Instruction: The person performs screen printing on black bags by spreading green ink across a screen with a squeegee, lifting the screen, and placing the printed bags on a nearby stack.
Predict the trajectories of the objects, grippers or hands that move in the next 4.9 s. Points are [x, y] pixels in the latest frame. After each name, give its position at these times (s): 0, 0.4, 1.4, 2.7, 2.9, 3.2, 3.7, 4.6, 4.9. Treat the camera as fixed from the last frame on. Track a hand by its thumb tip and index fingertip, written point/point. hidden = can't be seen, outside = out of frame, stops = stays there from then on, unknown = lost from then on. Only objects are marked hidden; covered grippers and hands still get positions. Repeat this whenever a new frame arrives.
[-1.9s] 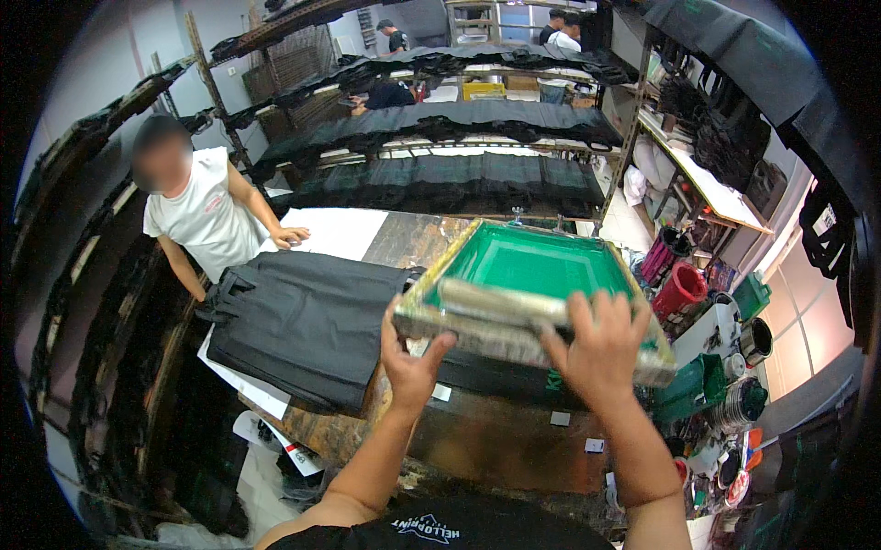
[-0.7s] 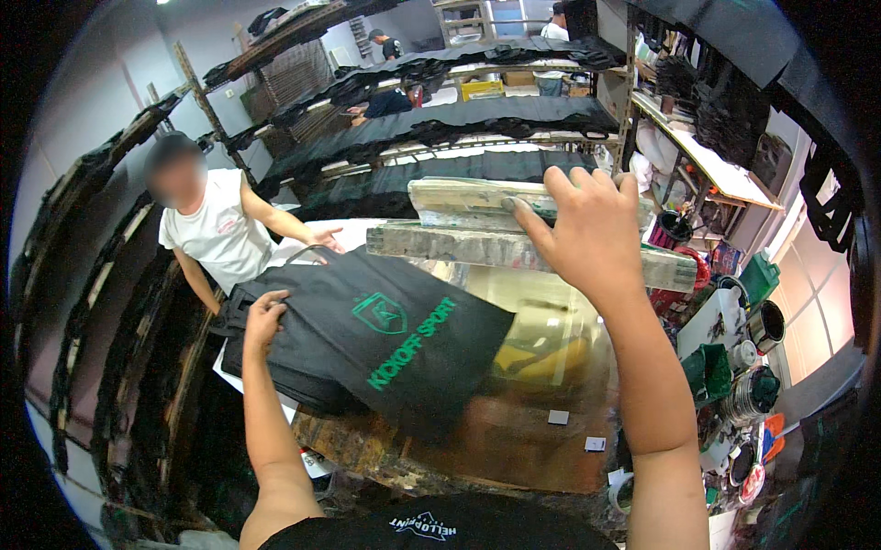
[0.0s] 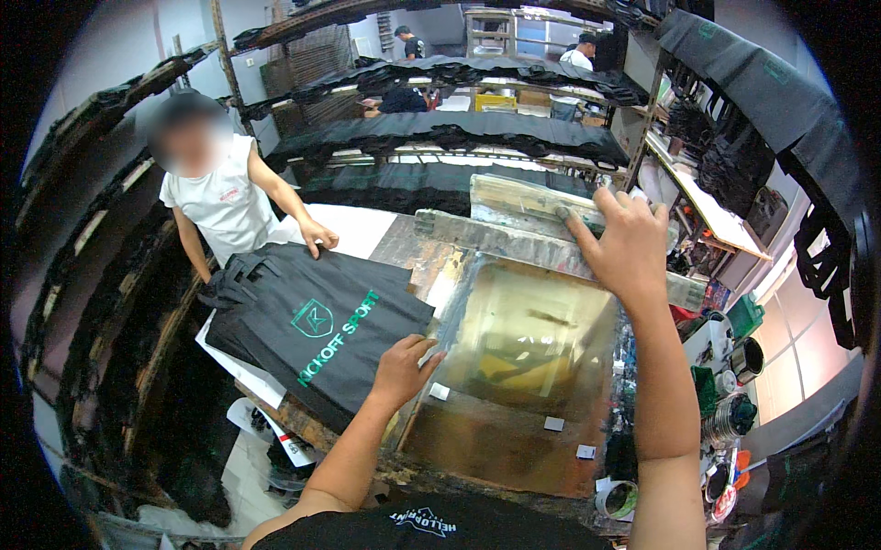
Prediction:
screen printing frame with green mesh: [551, 253] [550, 246] [545, 255] [540, 246] [548, 233] [551, 236] [558, 241] [557, 240] [538, 302]
wooden squeegee: [557, 209] [557, 204] [560, 216] [554, 207] [558, 197] [559, 191] hidden hidden [542, 265]
black tote bag: [324, 318] [324, 318] [324, 318] [291, 291] [302, 290] [442, 335] [499, 349] [528, 343] [423, 303]
left hand: [442, 355]/[433, 345] [413, 340]/[397, 326] [409, 357]/[381, 333] [331, 298]/[314, 313] [348, 281]/[333, 288] [532, 326]/[521, 324] [533, 411]/[529, 376] [549, 406]/[539, 363] [455, 310]/[421, 266]
right hand: [573, 218]/[603, 208] [572, 212]/[601, 204] [567, 221]/[596, 214] [568, 211]/[597, 201] [573, 202]/[603, 194] [567, 183]/[605, 206] [570, 182]/[601, 190] [573, 187]/[605, 185] [560, 281]/[589, 255]

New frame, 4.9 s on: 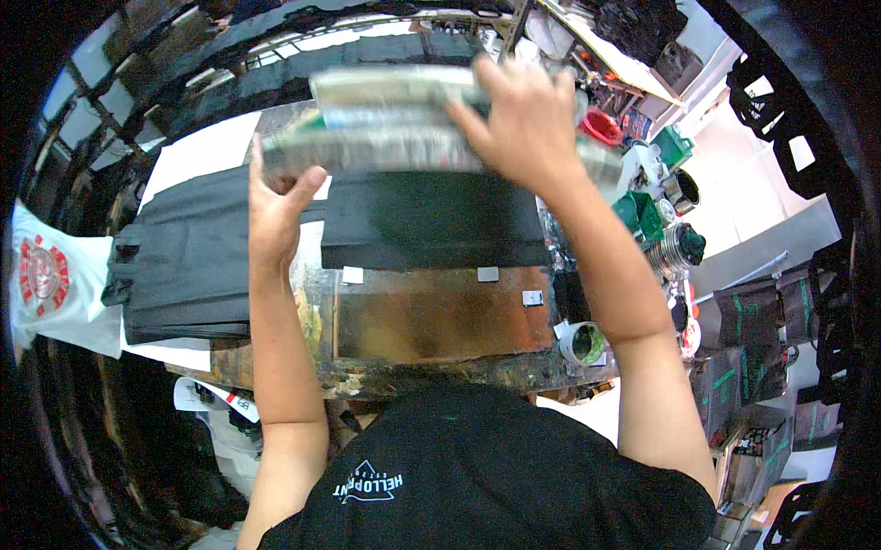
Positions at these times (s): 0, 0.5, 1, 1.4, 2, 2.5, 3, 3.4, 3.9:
screen printing frame with green mesh: [434, 144] [435, 178] [434, 186] [437, 202] [441, 186] stops
wooden squeegee: [427, 94] [440, 203] [422, 207] [432, 119] [434, 100] [429, 104] [431, 152] [436, 227] [439, 261]
left hand: [335, 176]/[287, 144] [373, 293]/[323, 251] [368, 310]/[322, 263] [371, 317]/[320, 272] [377, 246]/[334, 185] [426, 108]/[397, 100] [424, 159]/[392, 150] [430, 237]/[393, 229] [416, 292]/[388, 253]
right hand: [454, 105]/[485, 73] [486, 226]/[480, 186] [464, 222]/[454, 187] [456, 133]/[452, 103] [455, 107]/[450, 84] [454, 106]/[448, 96] [457, 156]/[451, 145] [467, 231]/[462, 219] [469, 273]/[461, 253]

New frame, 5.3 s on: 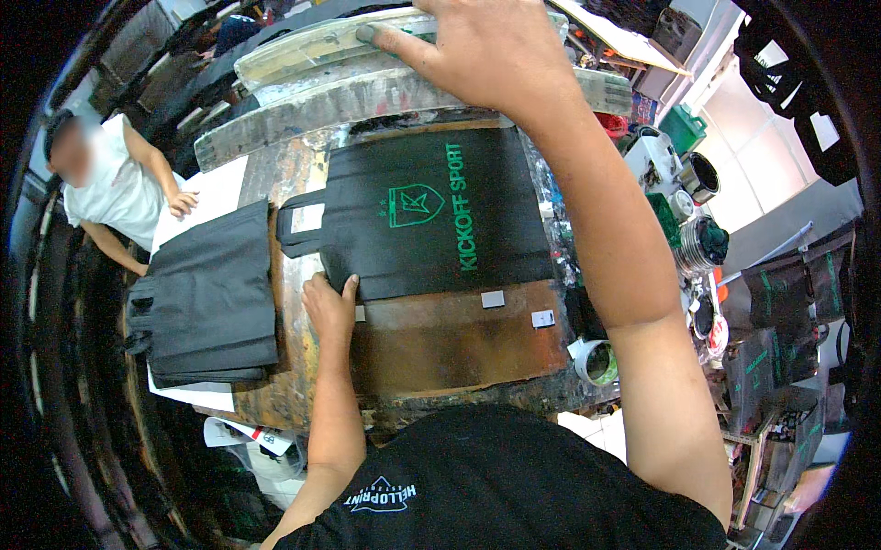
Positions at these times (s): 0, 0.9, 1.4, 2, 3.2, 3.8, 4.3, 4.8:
screen printing frame with green mesh: [406, 99] [367, 107] [399, 99] [400, 90] [402, 87] [412, 92] [407, 195] [420, 202]
wooden squeegee: [392, 44] hidden hidden [376, 36] hidden hidden [395, 163] [426, 263]
black tote bag: [429, 213] [241, 299] [241, 299] hidden hidden hidden hidden hidden
black tote bag: [209, 293] [209, 293] [209, 293] [209, 293] [393, 230] [436, 218] [293, 221] [293, 221]
left hand: [349, 278]/[318, 276] [139, 306]/[121, 321] [383, 321]/[374, 312] [278, 281]/[256, 284] [442, 285]/[421, 247] [486, 277]/[465, 236] [312, 247]/[268, 215] [376, 331]/[320, 297]
right hand: [379, 29]/[440, 23] [357, 14]/[443, 15] [369, 24]/[445, 12] [387, 32]/[436, 8] outside/[436, 6] outside [433, 166]/[448, 116] [473, 276]/[462, 234]

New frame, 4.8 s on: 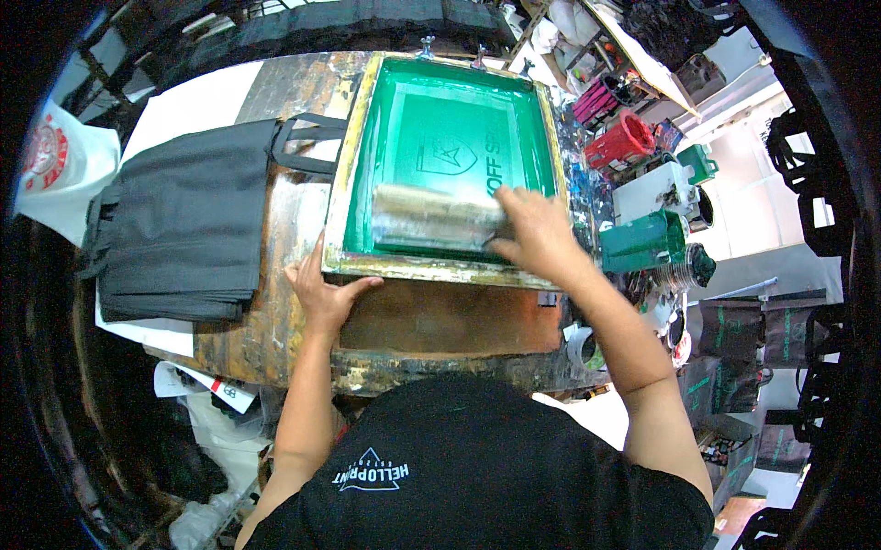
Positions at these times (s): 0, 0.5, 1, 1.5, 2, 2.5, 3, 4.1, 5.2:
screen printing frame with green mesh: [452, 158] [452, 171] [451, 174] [460, 170] [460, 170] [460, 170] [460, 170] [463, 167] [534, 52]
wooden squeegee: [454, 220] [459, 138] [454, 72] [456, 62] [455, 68] [455, 102] [453, 183] [453, 263] outside
black tote bag: [308, 147] [308, 147] [308, 147] [308, 147] [308, 147] [308, 147] [308, 147] [308, 147] [454, 172]
left hand: [378, 282]/[323, 233] [375, 294]/[320, 240] [373, 299]/[321, 248] [381, 227]/[334, 163] [450, 73]/[427, 48] [446, 108]/[417, 88] [445, 192]/[409, 172] [349, 292]/[313, 251] [356, 217]/[323, 188]
right hand: [499, 244]/[501, 200] [488, 161]/[490, 126] [473, 90]/[476, 60] [483, 69]/[478, 49] [480, 73]/[475, 62] [482, 105]/[476, 93] [484, 189]/[479, 178] [479, 288]/[466, 260] outside

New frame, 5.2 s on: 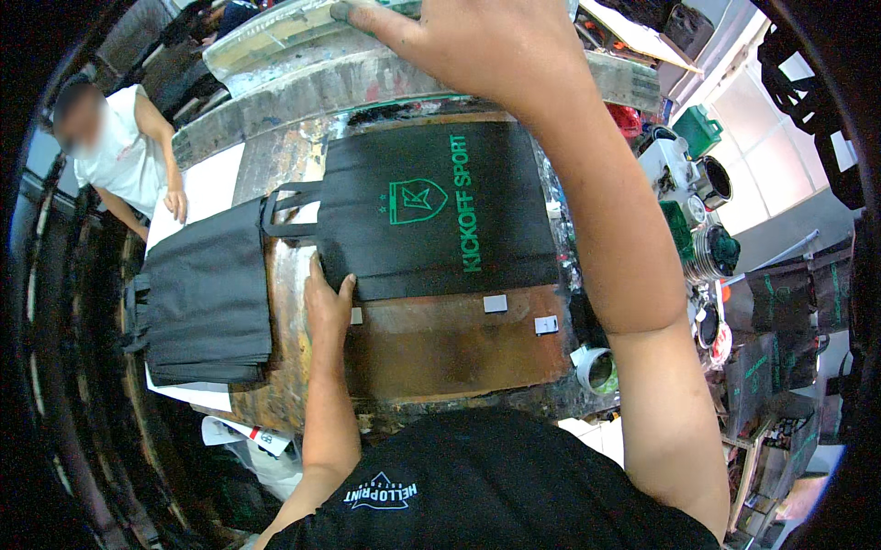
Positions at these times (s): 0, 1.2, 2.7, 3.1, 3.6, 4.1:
screen printing frame with green mesh: [406, 89] [365, 86] [416, 88] [406, 103] [401, 107] [397, 108]
wooden squeegee: [365, 30] [345, 26] hidden hidden hidden [363, 53]
black tote bag: [434, 209] [166, 190] hidden hidden hidden hidden
black tote bag: [207, 291] [207, 291] [423, 209] [435, 216] [298, 222] [298, 222]
left hand: [349, 274]/[314, 253] [299, 278]/[282, 274] [462, 274]/[452, 238] [474, 285]/[466, 248] [462, 280]/[435, 209] [480, 306]/[448, 243]
right hand: outside [397, 18]/outside outside [347, 4]/outside [357, 18]/outside [366, 31]/[431, 3]

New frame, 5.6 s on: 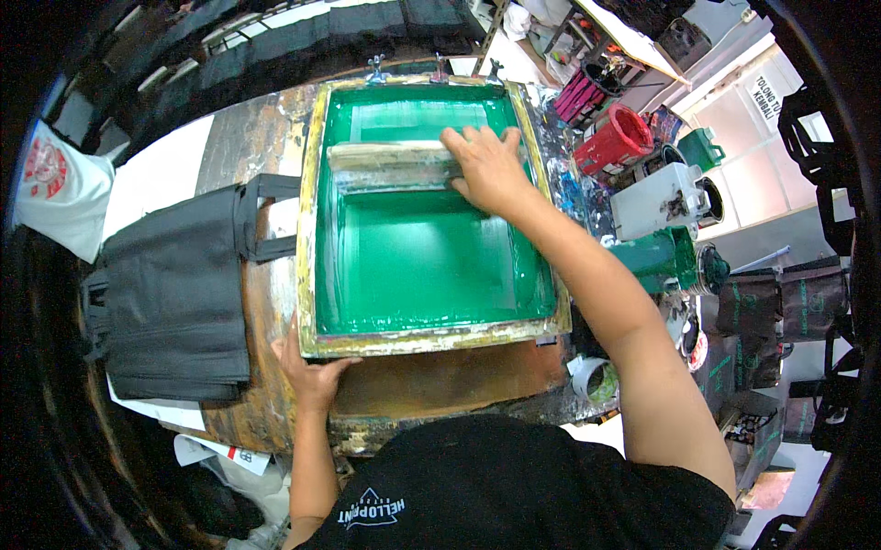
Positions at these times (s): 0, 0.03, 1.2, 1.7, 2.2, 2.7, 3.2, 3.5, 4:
screen printing frame with green mesh: [429, 213] [429, 213] [433, 211] [433, 211] [433, 211] [433, 211] [433, 211] [435, 214] [446, 200]
wooden squeegee: [416, 166] [416, 158] [405, 90] [415, 123] [427, 235] [430, 285] [438, 318] [437, 322] [460, 202]
left hand: [359, 359]/[295, 312] [360, 360]/[294, 314] [401, 101]/[369, 68] [409, 132]/[367, 121] [424, 250]/[375, 239] [422, 302]/[378, 285] [339, 351]/[303, 328] [334, 352]/[300, 327] [265, 271]/[204, 237]
right hand: [458, 183]/[448, 141] [456, 173]/[446, 132] [435, 94]/[425, 79] [445, 130]/[441, 115] [466, 237]/[460, 225] [469, 287]/[462, 273] [470, 335]/[460, 309] [469, 338]/[459, 313] [455, 212]/[515, 161]

